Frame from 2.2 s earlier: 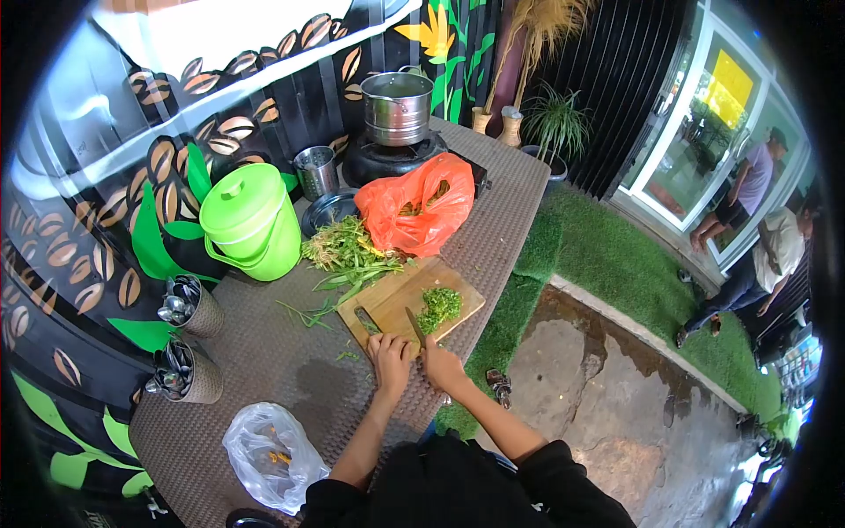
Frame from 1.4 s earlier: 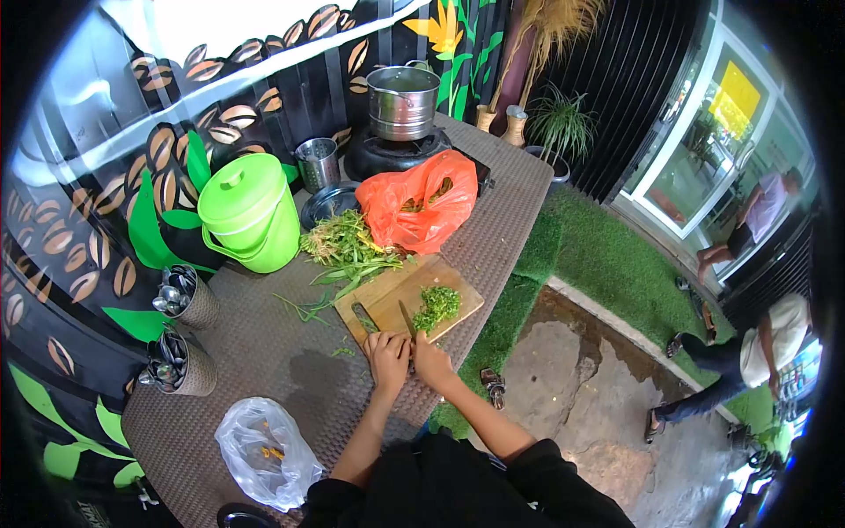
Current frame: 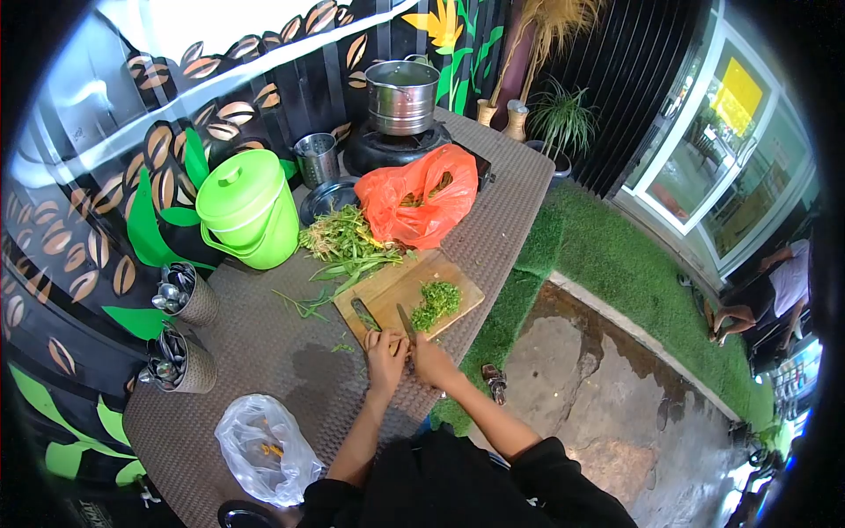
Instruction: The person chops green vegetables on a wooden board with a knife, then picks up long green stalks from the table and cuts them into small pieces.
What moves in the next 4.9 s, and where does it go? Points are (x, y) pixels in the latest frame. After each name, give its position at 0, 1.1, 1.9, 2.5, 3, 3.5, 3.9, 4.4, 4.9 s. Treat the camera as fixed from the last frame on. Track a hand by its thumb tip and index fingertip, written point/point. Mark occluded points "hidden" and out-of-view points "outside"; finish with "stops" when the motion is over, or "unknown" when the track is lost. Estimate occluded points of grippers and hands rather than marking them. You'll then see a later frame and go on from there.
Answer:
short green vegetable stems: hidden (399, 318) (394, 244) hidden hidden hidden hidden hidden hidden
bunch of long green stalks: hidden hidden hidden (342, 228) (384, 335) (400, 343) (409, 344) (398, 340) (412, 349)
left hand: (403, 338)/(397, 333) (410, 310)/(403, 310) (396, 253)/(397, 250) (333, 221)/(330, 219) (381, 291)/(381, 291) (385, 313)/(386, 307) (389, 311)/(390, 302) (379, 308)/(385, 299) (388, 309)/(392, 301)
right hand: (417, 350)/(421, 335) (419, 343)/(427, 335) (415, 355)/(418, 343) (415, 342)/(423, 336) (421, 344)/(433, 340) (425, 333)/(434, 334) (425, 341)/(426, 340) (431, 348)/(428, 338) (428, 349)/(425, 339)

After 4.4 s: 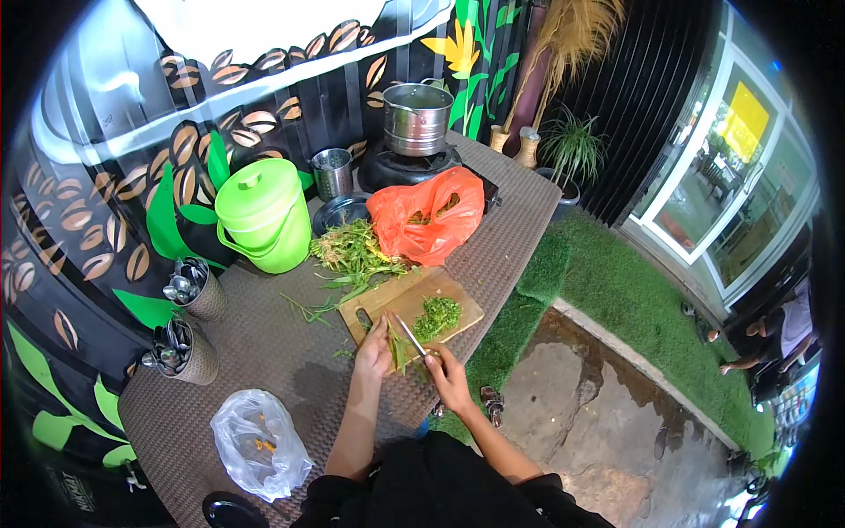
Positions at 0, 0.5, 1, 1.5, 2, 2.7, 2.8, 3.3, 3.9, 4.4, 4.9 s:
kitchen knife with black handle: (413, 339) (407, 341) (407, 342) (408, 345) (415, 349) (409, 340) (407, 340) (397, 334) (379, 319) (392, 322) (431, 312)
bunch of long green stalks: (397, 348) (409, 357) (408, 355) (403, 361) (406, 362) (414, 365) (411, 365) (406, 362) (386, 346) (385, 339) (385, 326)
left hand: (381, 316)/(388, 308) (390, 318)/(394, 311) (400, 322)/(402, 313) (398, 323)/(400, 316) (399, 324)/(402, 317) (407, 338)/(413, 326) (404, 338)/(410, 325) (395, 332)/(397, 319) (377, 316)/(375, 307) (369, 313)/(364, 305) (363, 304)/(360, 300)
right hand: (427, 356)/(425, 347) (425, 356)/(422, 347) (424, 358)/(422, 352) (426, 359)/(419, 352) (423, 366)/(424, 348) (424, 359)/(427, 339) (421, 358)/(422, 339) (414, 352)/(414, 338) (394, 336)/(397, 323) (396, 337)/(396, 334) (445, 319)/(431, 327)

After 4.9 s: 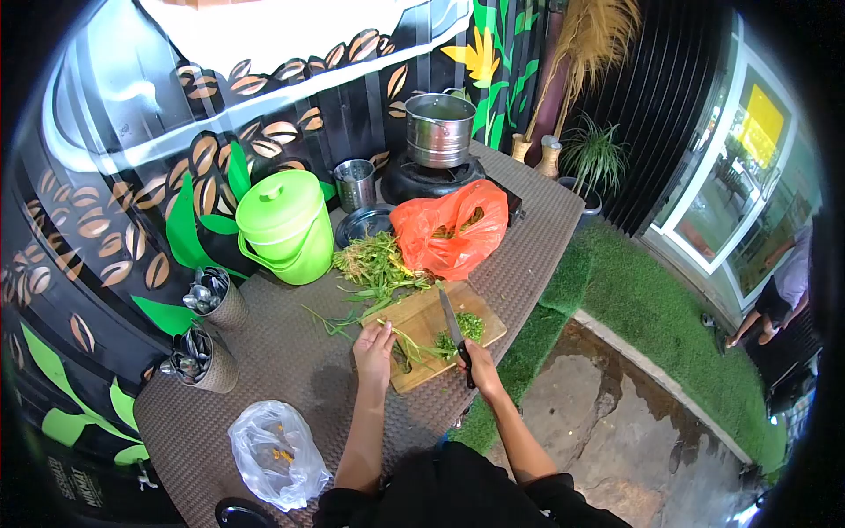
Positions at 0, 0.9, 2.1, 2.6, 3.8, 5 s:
kitchen knife with black handle: (454, 330) (409, 340) (395, 283) (427, 334) (437, 342) (442, 348)
bunch of long green stalks: (408, 343) (414, 353) (384, 329) (425, 342) (438, 358) (447, 379)
left hand: (386, 321)/(384, 317) (397, 330)/(399, 319) (356, 306)/(356, 304) (403, 316)/(399, 314) (422, 327)/(425, 325) (437, 338)/(444, 328)
right hand: (469, 337)/(454, 345) (425, 357)/(415, 332) (404, 286)/(397, 299) (445, 350)/(437, 340) (452, 360)/(443, 349) (456, 368)/(454, 352)

